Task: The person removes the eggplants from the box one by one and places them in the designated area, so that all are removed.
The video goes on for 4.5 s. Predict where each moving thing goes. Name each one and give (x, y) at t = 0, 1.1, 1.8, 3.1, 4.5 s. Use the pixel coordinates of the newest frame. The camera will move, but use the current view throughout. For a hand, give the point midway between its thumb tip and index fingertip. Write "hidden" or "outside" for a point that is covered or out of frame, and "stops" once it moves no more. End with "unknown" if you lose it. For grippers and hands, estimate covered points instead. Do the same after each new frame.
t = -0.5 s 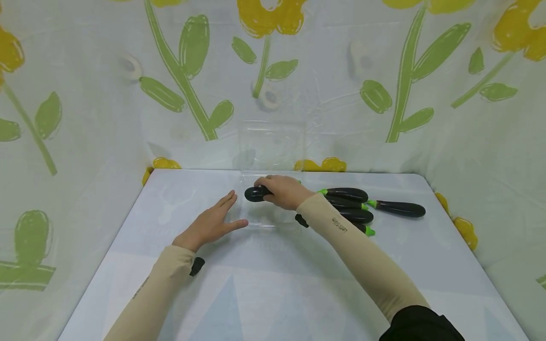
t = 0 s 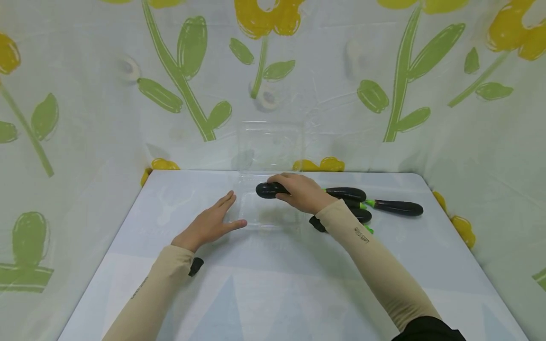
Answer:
dark purple toy eggplant: (278, 190) (324, 183) (357, 191) (399, 208) (396, 216)
right hand: (270, 191) (315, 183) (350, 191) (392, 207) (388, 214)

